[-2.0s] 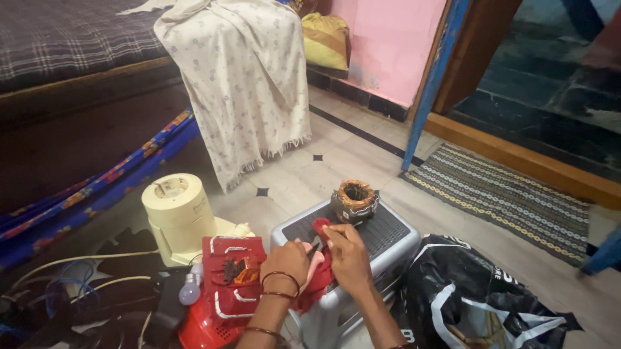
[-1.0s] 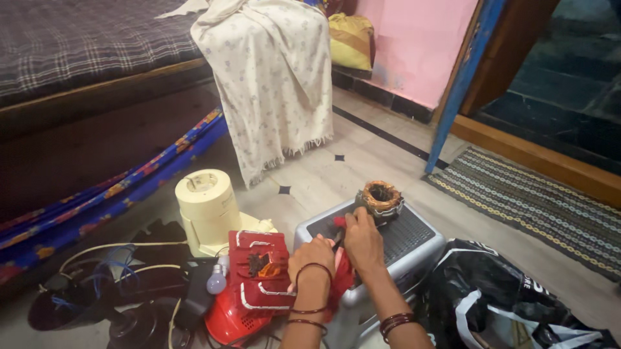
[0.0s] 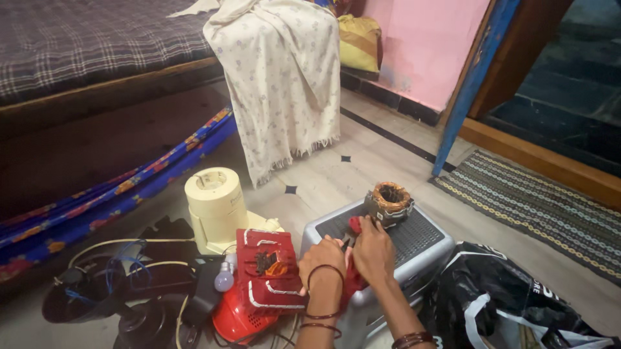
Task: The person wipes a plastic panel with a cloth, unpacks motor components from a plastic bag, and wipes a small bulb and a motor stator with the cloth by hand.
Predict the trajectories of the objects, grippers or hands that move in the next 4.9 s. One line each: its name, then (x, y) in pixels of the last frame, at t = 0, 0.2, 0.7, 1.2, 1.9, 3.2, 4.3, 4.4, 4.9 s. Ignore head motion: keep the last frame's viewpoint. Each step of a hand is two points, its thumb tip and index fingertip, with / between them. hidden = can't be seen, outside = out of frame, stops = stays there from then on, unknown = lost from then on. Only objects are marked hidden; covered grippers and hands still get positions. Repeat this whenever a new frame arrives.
red cloth: (351, 276) (349, 271) (351, 272) (352, 274) (354, 285) (340, 282) stops
pink-handled pliers: (346, 252) (347, 256) hidden hidden hidden (302, 265) (234, 269) (233, 271) (230, 281)
left hand: (335, 238)/(335, 251) (338, 239)/(335, 255) (332, 236)/(329, 256) (331, 237)/(335, 253) (330, 237)/(331, 255) (290, 241)/(298, 256) (230, 266)/(222, 275) (231, 267)/(223, 278) (228, 276)/(225, 287)
right hand: (364, 232)/(363, 216) (353, 249)/(357, 229) (347, 238)/(343, 232) (345, 221)/(340, 218) (346, 235)/(340, 225) (365, 234)/(362, 237) stops

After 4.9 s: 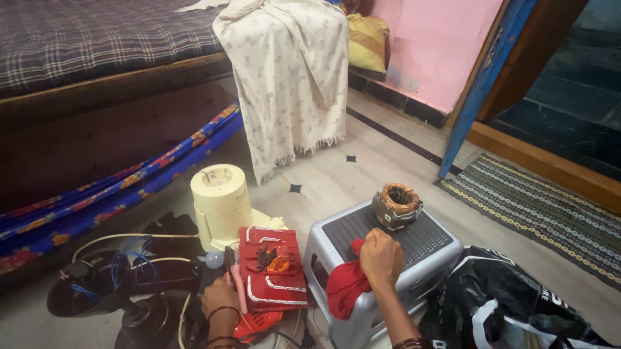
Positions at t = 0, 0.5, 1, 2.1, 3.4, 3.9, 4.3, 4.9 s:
red cloth: (346, 283) (347, 283) (356, 278) (371, 274) (380, 262) (369, 276) (373, 272) (367, 276)
copper-wound motor stator: (397, 205) (397, 205) (397, 205) (371, 222) (368, 221) (360, 224) (367, 221) (364, 215)
left hand: (231, 273)/(228, 283) (235, 270)/(226, 284) (386, 213)/(368, 190) (385, 242)/(347, 204) (381, 240)/(351, 206) (381, 237)/(347, 205) (382, 238)/(352, 208) (377, 232)/(347, 204)
right hand: (372, 236)/(366, 240) (372, 236)/(367, 240) (387, 238)/(380, 242) (404, 247)/(397, 251) (410, 213)/(399, 199) (378, 218)/(366, 198) (411, 246)/(406, 231) (380, 236)/(379, 231)

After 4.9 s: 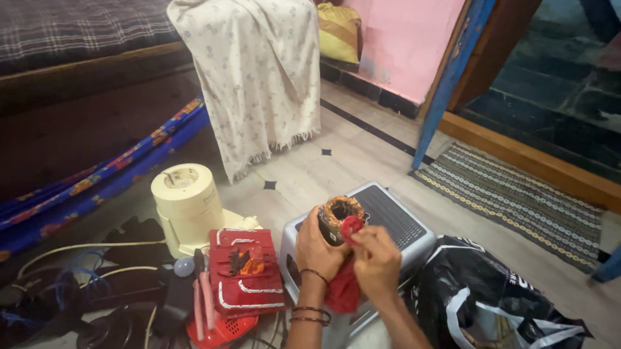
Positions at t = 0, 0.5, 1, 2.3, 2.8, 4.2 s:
left hand: (354, 235)/(323, 206) (352, 236)/(320, 205) (357, 242)/(324, 205) (354, 233)/(318, 207) (351, 230)/(319, 207) (353, 216)/(314, 201)
right hand: (357, 239)/(356, 234) (354, 252)/(360, 250) (365, 242)/(367, 238) (360, 240)/(361, 242) (374, 244)/(375, 235) (366, 246)/(367, 247)

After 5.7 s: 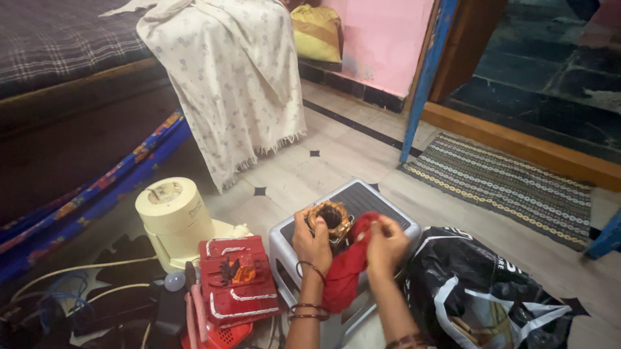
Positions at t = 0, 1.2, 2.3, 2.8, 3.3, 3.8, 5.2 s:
red cloth: (346, 269) (343, 273) (354, 266) (362, 249) (350, 270) (344, 274) (343, 279)
left hand: (319, 219)/(313, 209) (318, 215)/(309, 207) (346, 217)/(307, 208) (335, 216)/(305, 202) (321, 218)/(303, 203) (314, 222)/(303, 207) (315, 214)/(304, 227)
right hand: (376, 221)/(378, 215) (367, 224)/(367, 215) (379, 239)/(381, 231) (387, 207)/(391, 195) (363, 231)/(355, 234) (350, 222)/(349, 209) (361, 227)/(355, 219)

